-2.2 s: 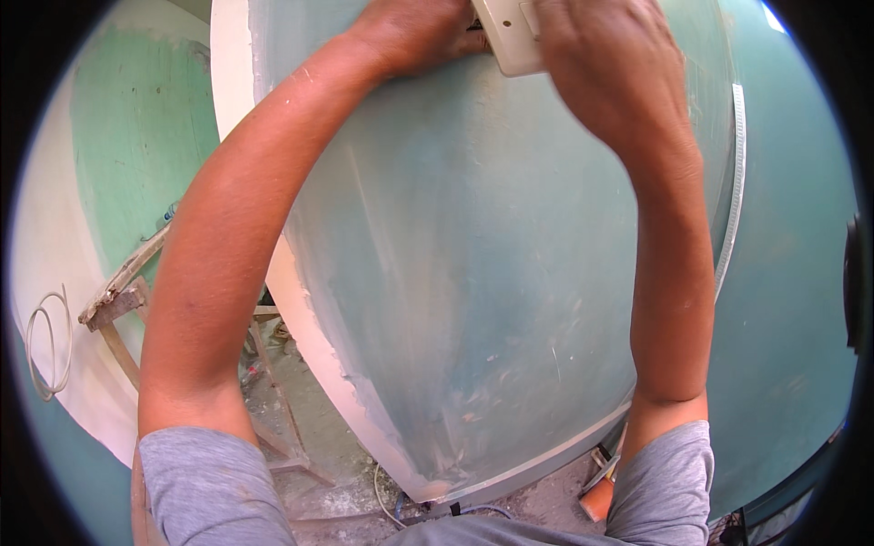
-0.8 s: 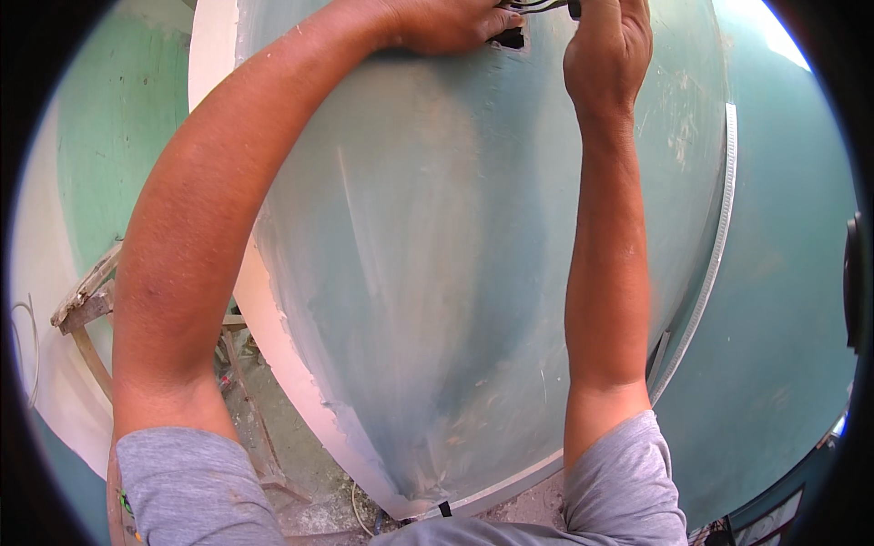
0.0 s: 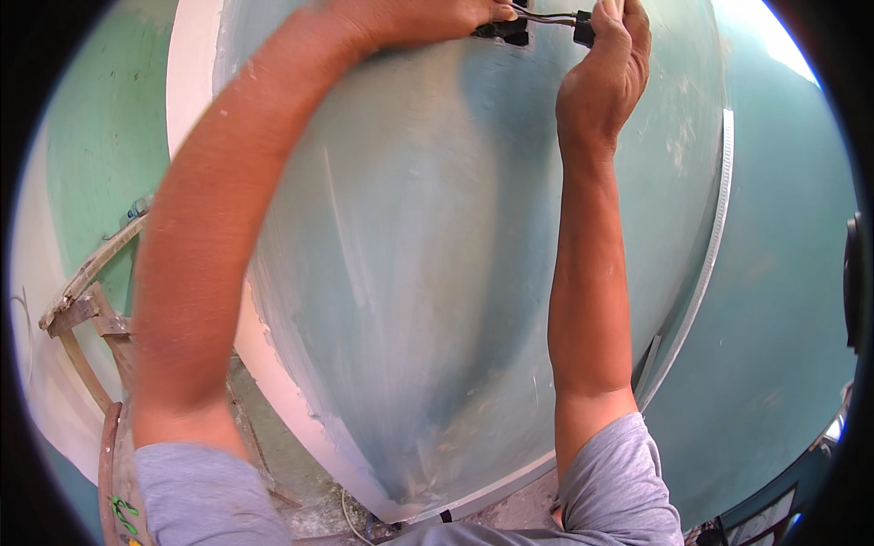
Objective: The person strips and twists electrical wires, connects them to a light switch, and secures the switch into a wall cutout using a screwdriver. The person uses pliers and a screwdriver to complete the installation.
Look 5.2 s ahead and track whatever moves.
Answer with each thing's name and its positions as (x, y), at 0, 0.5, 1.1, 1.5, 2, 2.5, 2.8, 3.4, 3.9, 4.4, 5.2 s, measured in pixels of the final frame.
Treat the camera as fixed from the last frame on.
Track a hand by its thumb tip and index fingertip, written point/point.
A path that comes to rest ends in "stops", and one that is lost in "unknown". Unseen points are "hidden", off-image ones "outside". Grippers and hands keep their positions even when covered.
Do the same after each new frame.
white light switch: (595, 22) (570, 18) (501, 2) outside (490, 17) (505, 19) (507, 21) (513, 19) hidden hidden (502, 17)
black and yellow screwdriver: (134, 542) (134, 542) (134, 542) (134, 542) (134, 542) (134, 542) (134, 542) (134, 542) (134, 542) (136, 528) (242, 498)
left hand: (500, 6)/outside outside outside outside outside (477, 22)/(440, 11) (481, 15)/(449, 17) (477, 1)/outside outside/(409, 543) (117, 511)/(117, 528) (264, 517)/(208, 468)
right hand: (613, 8)/outside outside outside outside (470, 9)/outside (470, 57)/(545, 22) (473, 54)/(547, 27) (515, 69)/(571, 40) (427, 476)/(425, 469) (403, 501)/(402, 497) outside/(305, 479)

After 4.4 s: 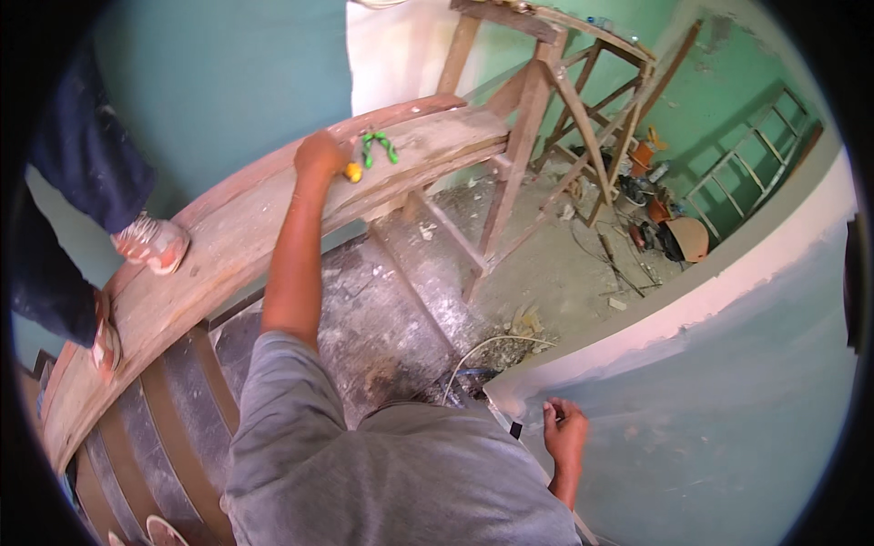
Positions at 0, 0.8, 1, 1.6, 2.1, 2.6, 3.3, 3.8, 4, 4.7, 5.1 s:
black and yellow screwdriver: (350, 169) (677, 326) (762, 429) hidden hidden hidden hidden hidden hidden hidden hidden
left hand: (349, 144)/(326, 151) (625, 337)/(626, 255) (725, 422)/(748, 369) unknown
right hand: (548, 407)/(550, 404) (606, 408)/(663, 352) (688, 442)/(735, 409) unknown

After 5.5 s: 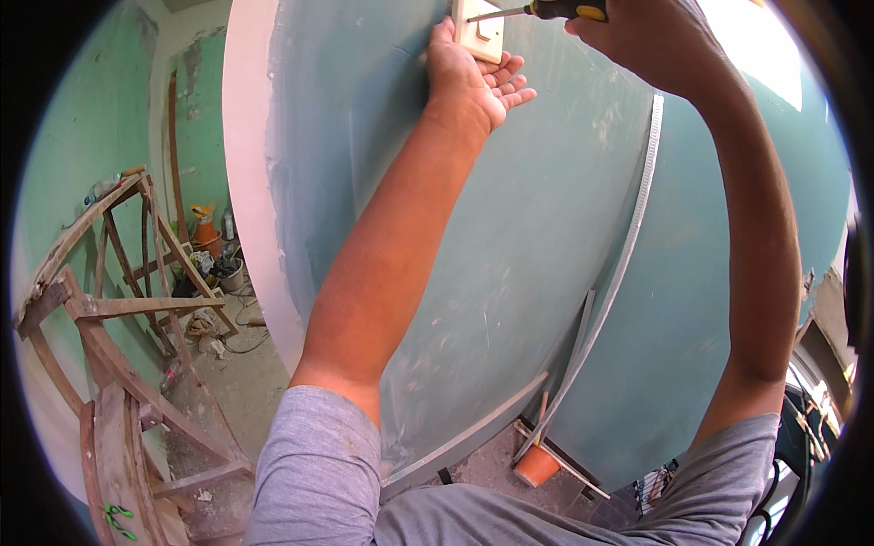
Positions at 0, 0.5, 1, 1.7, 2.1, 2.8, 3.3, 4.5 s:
black and yellow screwdriver: (541, 8) (539, 12) (547, 14) (570, 44) (582, 43) (545, 35) (517, 31) (558, 30)
right hand: (576, 12)/(579, 11) (556, 6)/(571, 10) (578, 17)/(573, 8) (598, 51)/(591, 47) (605, 34)/(601, 61) (585, 29)/(588, 28) (585, 31)/(584, 26) (594, 42)/(605, 53)

